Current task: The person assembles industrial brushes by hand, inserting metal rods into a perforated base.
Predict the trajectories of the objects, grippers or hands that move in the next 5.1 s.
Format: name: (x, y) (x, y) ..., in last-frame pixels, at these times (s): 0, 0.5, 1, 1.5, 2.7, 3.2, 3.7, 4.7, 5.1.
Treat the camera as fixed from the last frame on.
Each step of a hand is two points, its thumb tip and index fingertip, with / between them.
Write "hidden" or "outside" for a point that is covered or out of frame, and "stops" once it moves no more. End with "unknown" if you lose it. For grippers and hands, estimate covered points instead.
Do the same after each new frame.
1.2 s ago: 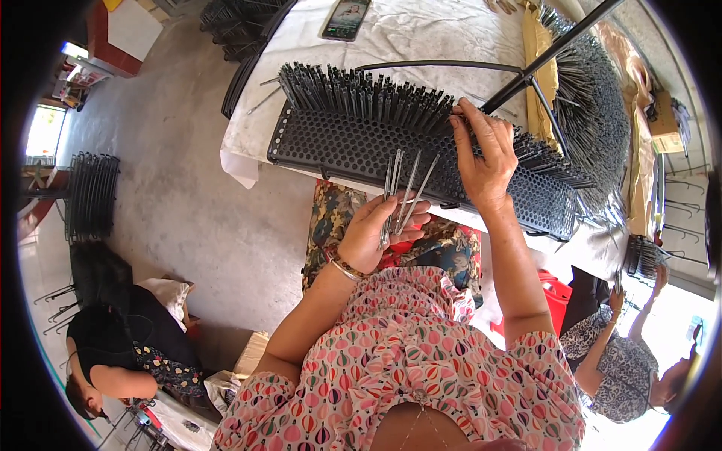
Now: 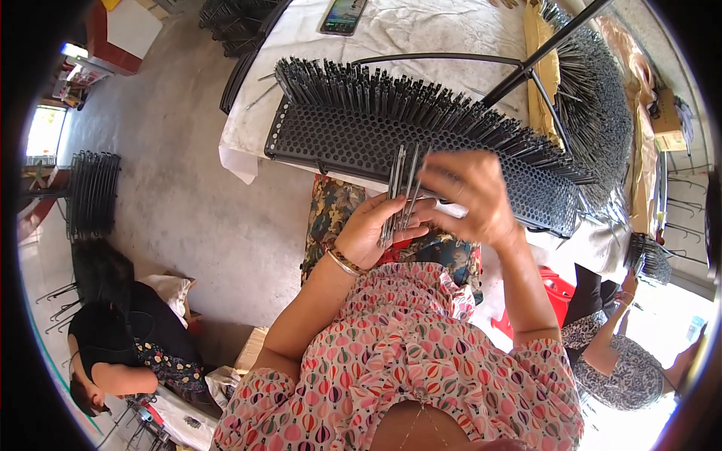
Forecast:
bunch of thin metal rods: (397, 192) (406, 186) (416, 192) (416, 189) (413, 188) (421, 192) (413, 187) (466, 192) hidden
thin metal rod: (417, 187) (450, 154) (481, 123) (475, 117) hidden hidden hidden hidden hidden
thin metal rod: hidden hidden hidden (425, 190) (429, 183) (474, 153) (471, 124) hidden hidden
thin metal rod: hidden hidden hidden hidden hidden hidden hidden (481, 191) (506, 135)
left hand: (402, 198)/(418, 195) (411, 196)/(429, 194) (411, 196)/(423, 199) (411, 198)/(421, 196) (412, 205)/(425, 196) (419, 207)/(432, 198) (412, 204)/(424, 187) (459, 189)/(477, 188) (437, 181)/(448, 157)
right hand: (434, 196)/(429, 170) (447, 213)/(443, 198) (494, 118)/(504, 107) (488, 115)/(500, 103) (441, 161)/(444, 147) (508, 135)/(519, 114) (487, 130)/(494, 112) (484, 202)/(488, 172) (518, 132)/(519, 126)

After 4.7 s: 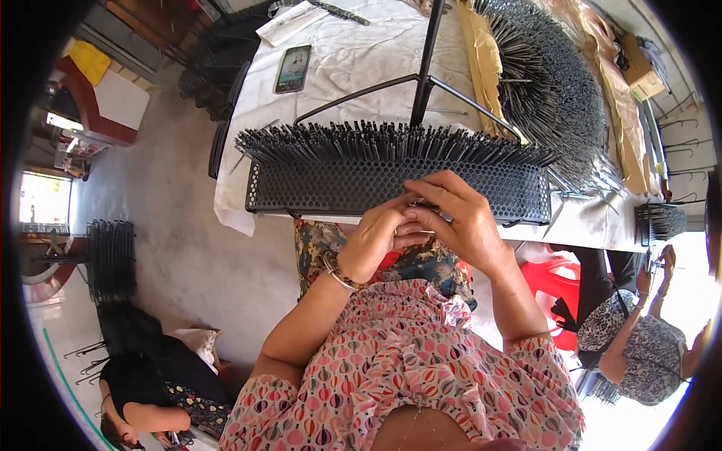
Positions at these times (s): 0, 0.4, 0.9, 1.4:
thin metal rod: (417, 203) (431, 145) (426, 141) (421, 142)
left hand: (397, 207)/(421, 200) (377, 205)/(387, 181) (366, 213)/(374, 197) (375, 213)/(384, 200)
right hand: (418, 213)/(414, 185) (440, 138)/(443, 132) (433, 129)/(443, 127) (427, 132)/(436, 131)

